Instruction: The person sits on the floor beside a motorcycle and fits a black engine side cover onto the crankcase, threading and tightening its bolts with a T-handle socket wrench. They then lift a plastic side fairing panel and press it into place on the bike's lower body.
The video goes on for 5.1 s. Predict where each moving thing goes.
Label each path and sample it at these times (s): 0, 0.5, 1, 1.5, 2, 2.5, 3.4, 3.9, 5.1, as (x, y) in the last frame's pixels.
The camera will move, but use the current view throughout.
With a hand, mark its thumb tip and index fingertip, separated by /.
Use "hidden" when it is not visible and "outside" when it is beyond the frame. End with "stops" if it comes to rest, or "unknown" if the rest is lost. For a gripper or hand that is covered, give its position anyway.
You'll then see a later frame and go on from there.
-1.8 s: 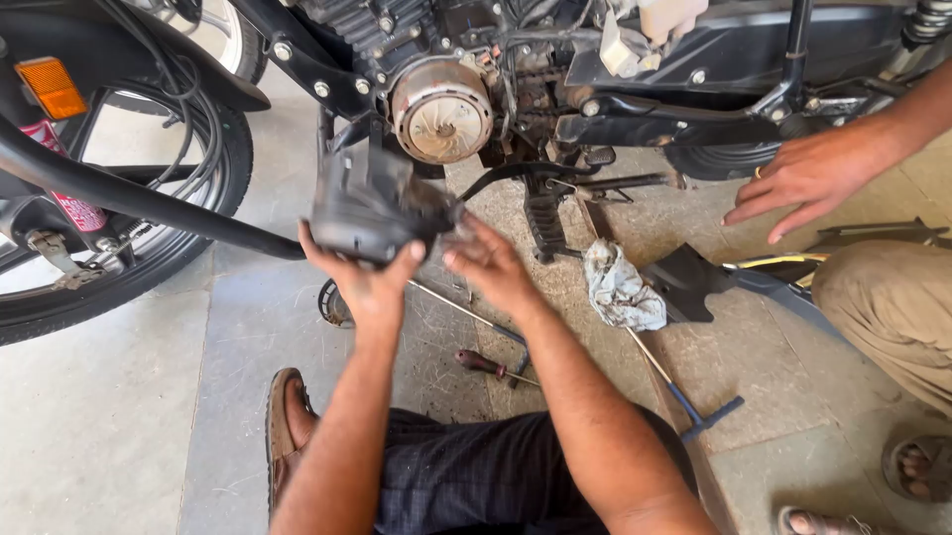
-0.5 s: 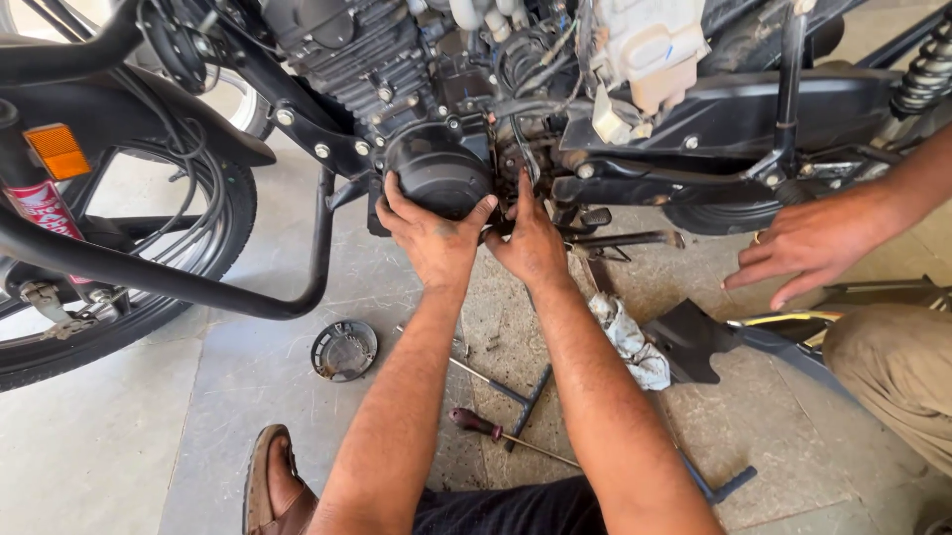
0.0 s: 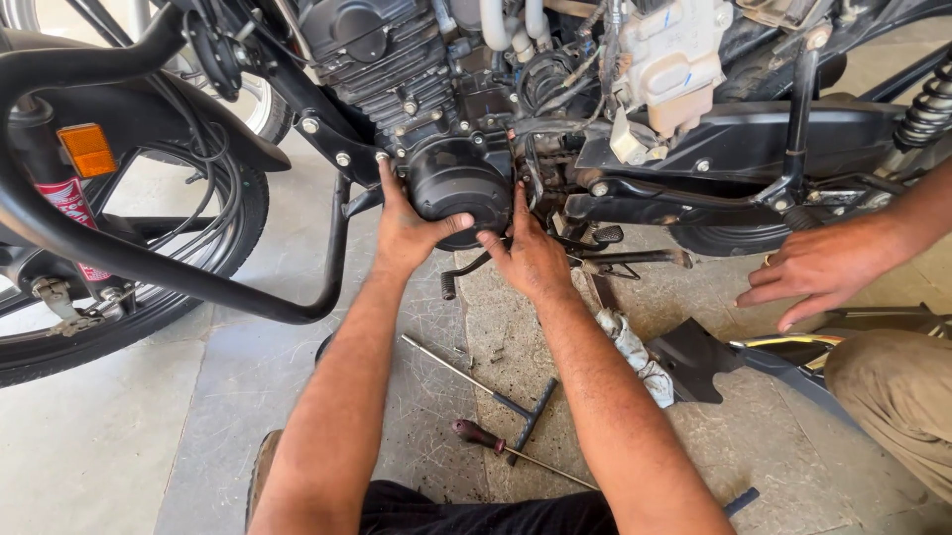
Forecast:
black engine side cover: (458, 187) (451, 184) (455, 184) (461, 178) (460, 209) (451, 184) (449, 184) (442, 182) (433, 186)
left hand: (471, 220)/(380, 159) (460, 220)/(392, 176) (465, 220)/(388, 170) (468, 224)/(390, 150) (457, 234)/(414, 173) (467, 225)/(387, 174) (461, 220)/(382, 164) (458, 218)/(375, 164) (456, 220)/(371, 167)
right hand: (481, 234)/(528, 183) (481, 229)/(525, 180) (483, 230)/(529, 180) (483, 230)/(527, 180) (484, 270)/(489, 265) (495, 350)/(499, 345) (470, 363)/(464, 359) (477, 153)/(474, 137) (478, 149)/(484, 132)

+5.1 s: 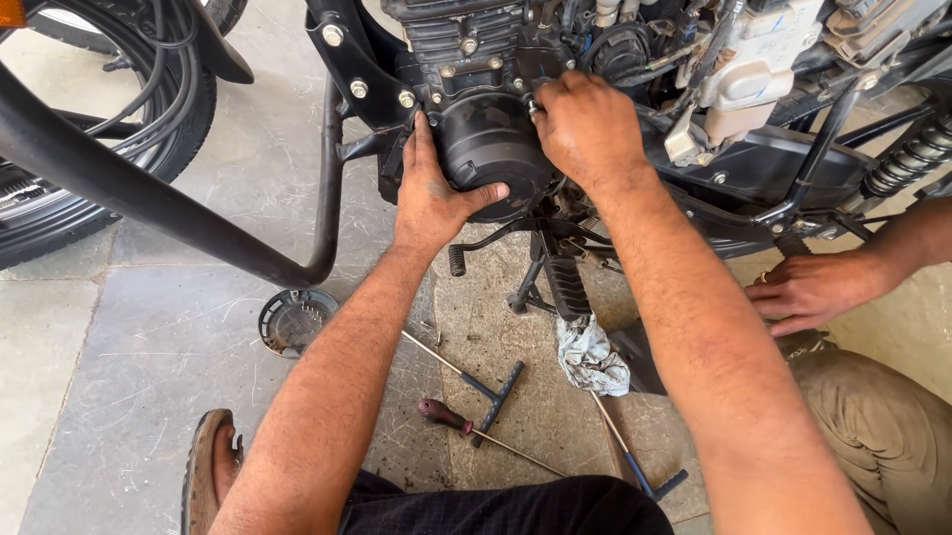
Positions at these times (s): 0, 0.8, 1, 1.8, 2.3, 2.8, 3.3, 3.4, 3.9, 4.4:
black engine side cover: (488, 150) (491, 152) (490, 149) (497, 151) (499, 157) (491, 146) (498, 162) (502, 156) (512, 148) (515, 143)
small steel cover bolt: (531, 106) (531, 105) (529, 104) (527, 104) (533, 104) (526, 106) hidden hidden hidden (569, 94)
left hand: (510, 194)/(414, 112) (514, 226)/(458, 114) (520, 220)/(505, 132) (528, 216)/(494, 111) (518, 248)/(465, 120) (497, 257)/(480, 185) (502, 257)/(491, 182) (501, 249)/(492, 180) (519, 279)/(474, 192) (516, 288)/(486, 198)

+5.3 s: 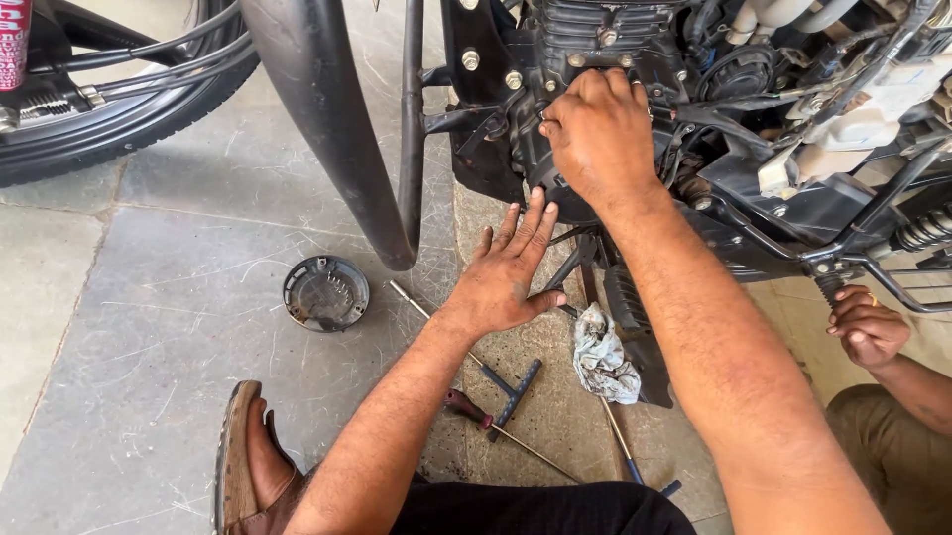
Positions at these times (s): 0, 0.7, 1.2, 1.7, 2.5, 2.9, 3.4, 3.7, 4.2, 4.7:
black engine side cover: (573, 171) (562, 161) (559, 156) (555, 174) (565, 172) (574, 163) (593, 159) (588, 166) (585, 168) (590, 174)
left hand: (561, 307)/(553, 207) (564, 306)/(549, 210) (579, 301)/(547, 205) (577, 304)/(544, 206) (572, 311)/(540, 211) (553, 268)/(536, 197) (545, 135)/(547, 123) (534, 135)/(530, 123) (541, 146)/(556, 126) (540, 145)/(542, 134)
right hand: (542, 130)/(554, 122) (538, 139)/(560, 121) (521, 122)/(552, 116) (535, 132)/(551, 124) (538, 132)/(555, 122) (540, 125)/(562, 122) (565, 173)/(587, 138) (530, 241)/(587, 192) (522, 264)/(578, 199) (514, 261)/(583, 205)

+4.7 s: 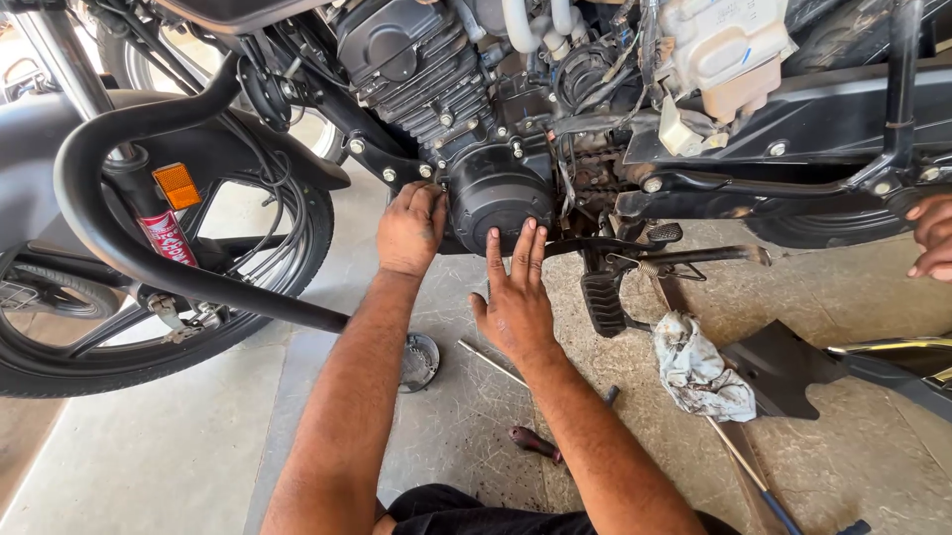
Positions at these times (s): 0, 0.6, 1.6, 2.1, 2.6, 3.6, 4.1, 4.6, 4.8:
right hand: (471, 298)/(494, 229) (470, 298)/(496, 230) (465, 294)/(514, 232) stops

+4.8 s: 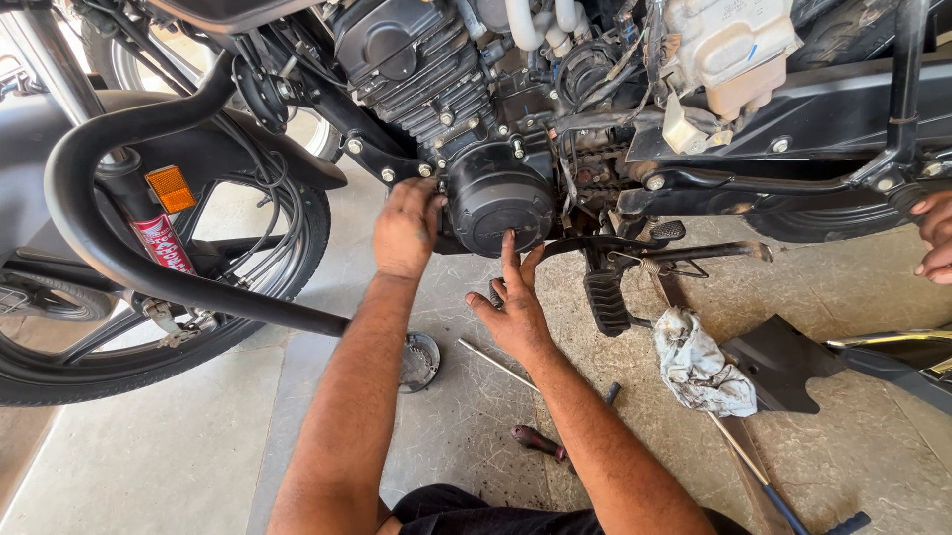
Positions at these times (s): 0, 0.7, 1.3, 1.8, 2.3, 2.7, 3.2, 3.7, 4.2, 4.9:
blue T-handle socket wrench: (747, 461) (747, 461) (747, 461) (747, 461) (729, 436) (718, 446) (822, 437) (851, 506) (510, 285) (485, 291)
small steel cover bolt: (442, 192) hidden hidden hidden hidden hidden (357, 199) stops
dirty pale blue rag: (701, 366) (701, 366) (701, 366) (701, 366) (701, 366) (701, 366) (717, 349) (672, 387) (629, 430) (629, 430)
left hand: (442, 199)/(436, 185) (492, 174)/(483, 157) (492, 152)/(490, 145) (499, 162)/(495, 153) unknown
right hand: (467, 297)/(510, 230) (467, 294)/(510, 227) (464, 305)/(510, 235) (645, 385)/(671, 393) (705, 446)/(715, 426) (753, 475)/(766, 469) (846, 528)/(855, 506) outside/(949, 529) (570, 397)/(573, 344) (616, 356)/(545, 373)

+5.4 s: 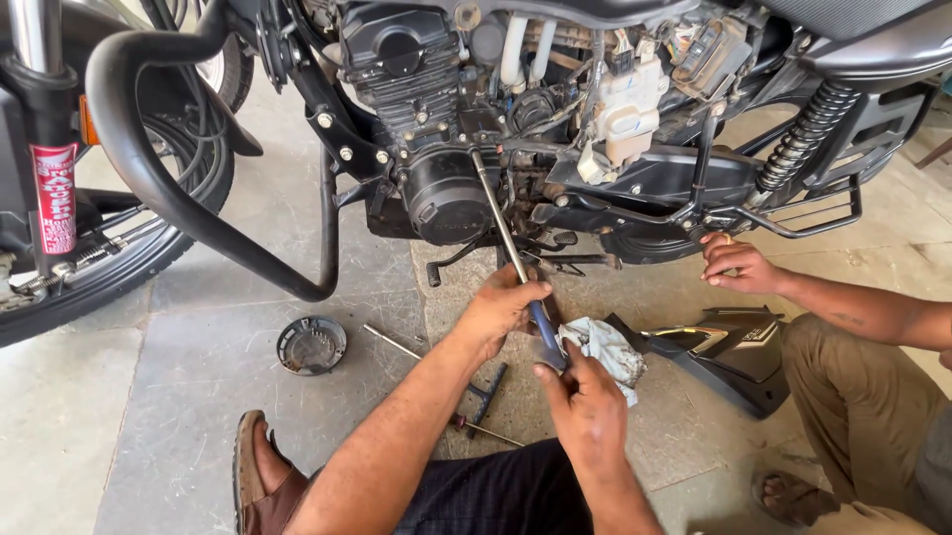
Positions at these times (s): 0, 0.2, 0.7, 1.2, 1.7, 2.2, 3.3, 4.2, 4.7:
blue T-handle socket wrench: (515, 259) (521, 259) (522, 251) (522, 242) (525, 249) (503, 255) (436, 282) (441, 274) (442, 275)
left hand: (548, 283)/(542, 282) (543, 289)/(555, 275) (550, 284)/(560, 272) (546, 281)/(562, 264) (541, 278)/(556, 260) (524, 285)/(527, 275) (453, 307)/(449, 276) (427, 247)/(428, 249) (437, 244)/(426, 254)
right hand: (539, 375)/(567, 345) (550, 360)/(548, 370) (583, 413)/(553, 422) (610, 431)/(581, 436) (615, 429)/(591, 431) (568, 408)/(580, 373) (459, 378)/(458, 347) (431, 332)/(400, 325) (436, 326)/(397, 310)

